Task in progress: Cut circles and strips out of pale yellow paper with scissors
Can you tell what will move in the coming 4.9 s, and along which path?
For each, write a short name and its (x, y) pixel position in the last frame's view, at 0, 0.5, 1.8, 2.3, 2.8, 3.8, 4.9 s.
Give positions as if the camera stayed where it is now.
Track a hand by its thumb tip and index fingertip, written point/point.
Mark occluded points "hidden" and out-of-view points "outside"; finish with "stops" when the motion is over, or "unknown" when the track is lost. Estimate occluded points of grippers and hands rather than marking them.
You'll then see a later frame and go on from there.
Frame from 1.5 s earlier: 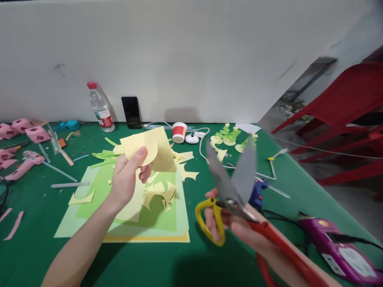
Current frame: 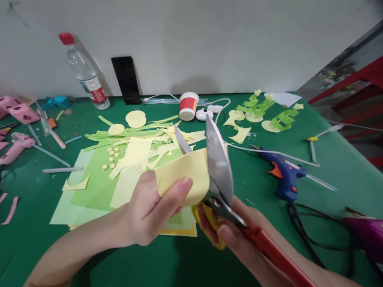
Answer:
left hand: (190, 181)/(175, 214) (192, 179)/(174, 213) (190, 183)/(169, 210) (190, 179)/(168, 209) (190, 178)/(170, 209) (189, 179)/(171, 206) (190, 177)/(175, 204)
right hand: (213, 219)/(184, 195) (209, 219)/(189, 202) (210, 219)/(202, 224) (207, 218)/(198, 217) unknown

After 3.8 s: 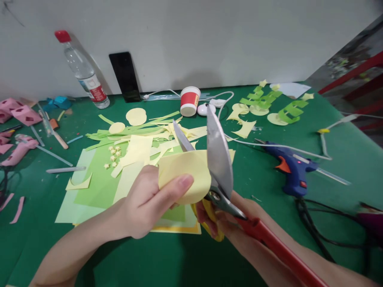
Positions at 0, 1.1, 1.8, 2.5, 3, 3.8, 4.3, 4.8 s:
large scissors with red and yellow handles: (221, 201) (222, 199) (225, 199) (222, 199) (222, 201) (223, 202) (223, 204) (257, 172)
folded pale yellow paper: (186, 170) (183, 169) (186, 170) (181, 167) (184, 173) (180, 172) (176, 172) (189, 193)
pale yellow paper circle template: (186, 181) (184, 180) (187, 181) (180, 176) (183, 183) (179, 181) (175, 181) (187, 200)
left hand: (190, 177)/(172, 205) (191, 174)/(175, 203) (196, 177)/(179, 201) (188, 179)/(162, 195) (192, 185)/(177, 202) (188, 184)/(167, 200) (183, 186)/(155, 197) (194, 202)/(155, 200)
right hand: (213, 212)/(207, 220) (214, 200)/(206, 220) (203, 212)/(213, 224) (212, 213)/(209, 221) (215, 217)/(194, 196) (210, 213)/(213, 224) (213, 215)/(216, 229) (215, 195)/(217, 196)

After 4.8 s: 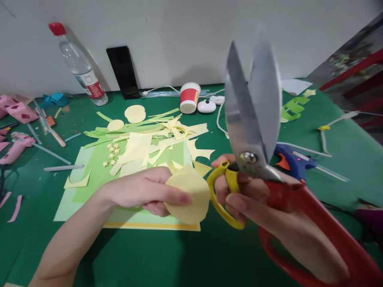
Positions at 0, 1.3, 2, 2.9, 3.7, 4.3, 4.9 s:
large scissors with red and yellow handles: (259, 169) (259, 158) (217, 194) (218, 195) stops
folded pale yellow paper: (189, 191) (207, 184) (175, 158) (183, 164) stops
pale yellow paper circle template: (187, 198) (204, 191) (173, 164) (181, 171) stops
left hand: (194, 200)/(154, 198) (215, 189)/(200, 212) (184, 161)/(185, 187) (191, 168)/(189, 201) (186, 166)/(185, 206) (189, 170)/(184, 206) (187, 170)/(185, 203)
right hand: (215, 193)/(217, 194) (215, 184)/(247, 202) (205, 205)/(199, 213) (205, 208)/(196, 211) (206, 218)/(190, 209) (205, 218)/(190, 210) (210, 228)/(188, 205)

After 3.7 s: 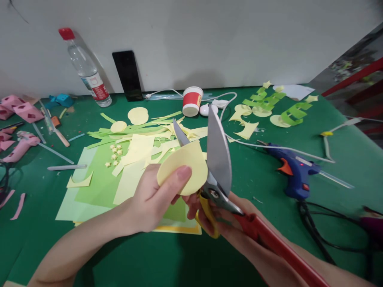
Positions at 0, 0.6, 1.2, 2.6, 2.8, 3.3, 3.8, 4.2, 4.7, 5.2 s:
folded pale yellow paper: (184, 164) (186, 167) (185, 166) (181, 168) (180, 168) (185, 171) (185, 173) (181, 171) (180, 177) (180, 178)
pale yellow paper circle template: (183, 171) (184, 173) (183, 173) (179, 175) (179, 175) (183, 177) (183, 179) (180, 177) (179, 181) (179, 180)
left hand: (190, 168)/(189, 207) (193, 172)/(188, 207) (191, 171)/(188, 204) (190, 172)/(190, 205) (190, 172)/(190, 206) (188, 176)/(192, 212) (192, 176)/(170, 205) (191, 174)/(176, 203) (191, 180)/(181, 203) (191, 179)/(180, 197)
right hand: (208, 220)/(193, 211) (208, 220)/(193, 212) (213, 230)/(191, 207) (209, 217)/(205, 219) (209, 216)/(208, 223) (224, 221)/(205, 220) (222, 226)/(212, 223) (225, 230)/(209, 214) (222, 232)/(206, 221) (214, 224)/(213, 229)

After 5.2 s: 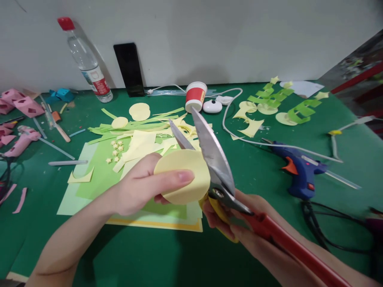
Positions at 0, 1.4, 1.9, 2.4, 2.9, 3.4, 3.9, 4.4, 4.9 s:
large scissors with red and yellow handles: (225, 199) (223, 200) (220, 200) (219, 200) (249, 184) (242, 188) (265, 198) stops
folded pale yellow paper: (183, 175) (179, 177) (179, 183) (179, 182) (183, 177) (192, 174) (220, 182) (211, 159) (223, 167)
pale yellow paper circle template: (182, 177) (179, 178) (179, 185) (178, 182) (183, 178) (191, 175) (221, 183) (267, 142) (242, 181)
left hand: (196, 176)/(183, 195) (191, 180)/(160, 198) (185, 187)/(160, 201) (189, 185)/(160, 200) (191, 178)/(175, 190) (208, 180)/(191, 191) (221, 185)/(219, 179) (199, 163)/(192, 175) (211, 177)/(208, 175)
right hand: (217, 222)/(216, 227) (228, 230)/(225, 232) (224, 245)/(198, 205) (226, 233)/(222, 231) (247, 190)/(240, 194) (225, 176)/(223, 177) (234, 187)/(237, 199) (279, 157)/(267, 156) (247, 175)/(258, 197)

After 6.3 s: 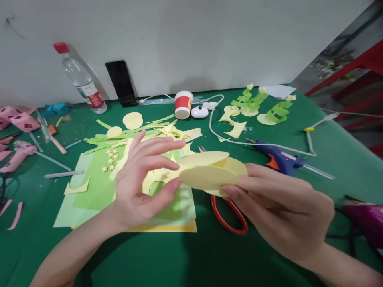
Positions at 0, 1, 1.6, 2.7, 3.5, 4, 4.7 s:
large scissors with red and yellow handles: (224, 199) (224, 199) (224, 199) (258, 182) hidden (223, 225) (223, 220)
folded pale yellow paper: (206, 174) (198, 182) (157, 138) (171, 156) (167, 158) (182, 186) (174, 188)
pale yellow paper circle template: hidden hidden (174, 175) (166, 187) (166, 187) hidden hidden
left hand: (179, 178)/(182, 173) (183, 192)/(201, 188) (154, 144)/(155, 142) (167, 160)/(170, 157) (163, 159)/(165, 160) (177, 186)/(172, 196) (169, 187)/(159, 197)
right hand: (223, 187)/(222, 198) (219, 193)/(210, 200) (203, 204)/(191, 189) (260, 175)/(243, 186) (229, 222)/(192, 218) unknown

